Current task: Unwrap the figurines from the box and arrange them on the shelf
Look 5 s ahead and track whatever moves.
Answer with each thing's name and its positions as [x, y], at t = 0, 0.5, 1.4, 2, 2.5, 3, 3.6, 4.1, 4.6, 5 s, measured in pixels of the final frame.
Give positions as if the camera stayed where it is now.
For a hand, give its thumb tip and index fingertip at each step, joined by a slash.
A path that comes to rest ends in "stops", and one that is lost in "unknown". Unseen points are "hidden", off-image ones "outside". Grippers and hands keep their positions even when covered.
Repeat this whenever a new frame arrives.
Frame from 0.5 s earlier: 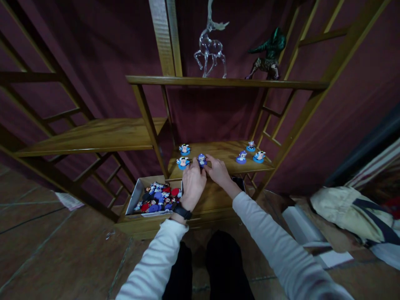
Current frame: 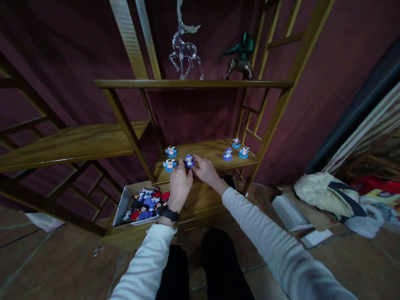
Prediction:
purple and white figurine: hidden hidden hidden hidden hidden hidden hidden [156, 199] [164, 204] [163, 204]
left hand: [191, 170]/[184, 159] [190, 186]/[185, 168] [163, 262]/[167, 248] [131, 245]/[136, 238] [140, 211]/[141, 209] [141, 216]/[140, 216] [144, 217]/[142, 213] [144, 211]/[142, 209] [140, 209]/[137, 208] [153, 205]/[157, 203]
right hand: [194, 167]/[193, 156] [231, 163]/[236, 154] unknown

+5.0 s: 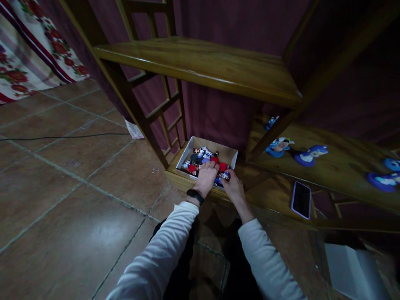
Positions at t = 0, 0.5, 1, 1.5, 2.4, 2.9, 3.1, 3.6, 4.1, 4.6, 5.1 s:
purple and white figurine: [225, 175] [226, 178] [235, 198] [247, 216] [239, 206] [232, 205] stops
round purple figurine base: hidden hidden [217, 184] [217, 212] [217, 203] [225, 209] [225, 209] [225, 209] [224, 208] [222, 212] [221, 211]
left hand: [216, 170]/[218, 169] [218, 174]/[220, 173] [218, 187]/[222, 181] [218, 211]/[219, 209] [213, 201]/[216, 200] [221, 207]/[223, 204] [222, 208]/[222, 205] [221, 205]/[220, 207] [221, 204]/[219, 207] [221, 209]/[220, 212] [223, 212]/[222, 211]
right hand: [223, 178]/[223, 173] [224, 182]/[225, 175] [232, 201]/[234, 194] [246, 218]/[248, 211] [238, 211]/[239, 200] [232, 212]/[234, 200] [232, 211]/[235, 200] [231, 212]/[236, 202] [230, 212]/[234, 203] stops

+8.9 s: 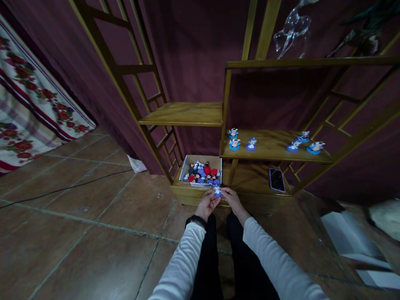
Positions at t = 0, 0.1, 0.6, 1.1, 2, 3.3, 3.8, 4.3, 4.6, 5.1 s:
purple and white figurine: [217, 189] [216, 190] [215, 194] [218, 195] [221, 194] [220, 195] [220, 194] [220, 194] [220, 194] [221, 197]
left hand: [214, 192]/[214, 191] [214, 192]/[213, 191] [216, 195]/[213, 196] [221, 202]/[218, 197] [224, 201]/[219, 196] [223, 202]/[219, 196] [224, 201]/[219, 196] [224, 201]/[218, 198] [223, 200]/[219, 197] [220, 200]/[218, 198]
right hand: [220, 191]/[218, 191] [220, 191]/[219, 191] [219, 196]/[218, 196] [221, 200]/[222, 198] [224, 198]/[223, 197] [224, 198]/[221, 196] [225, 198]/[223, 195] [224, 198]/[223, 197] [225, 197]/[223, 194] [225, 201]/[224, 197]

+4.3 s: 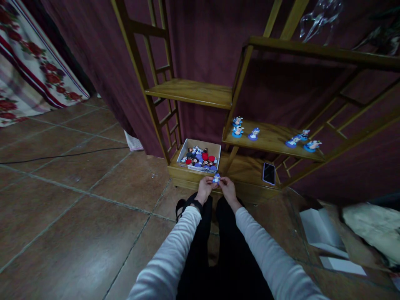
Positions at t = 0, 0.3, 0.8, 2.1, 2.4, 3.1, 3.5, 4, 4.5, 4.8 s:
left hand: [219, 184]/[214, 180] [219, 183]/[215, 179] [216, 182]/[215, 180] [212, 178]/[212, 173] [214, 175]/[215, 176] [217, 178]/[217, 180] [219, 183]/[219, 179] [221, 187]/[222, 180] [222, 188]/[221, 183] [219, 184]/[216, 179]

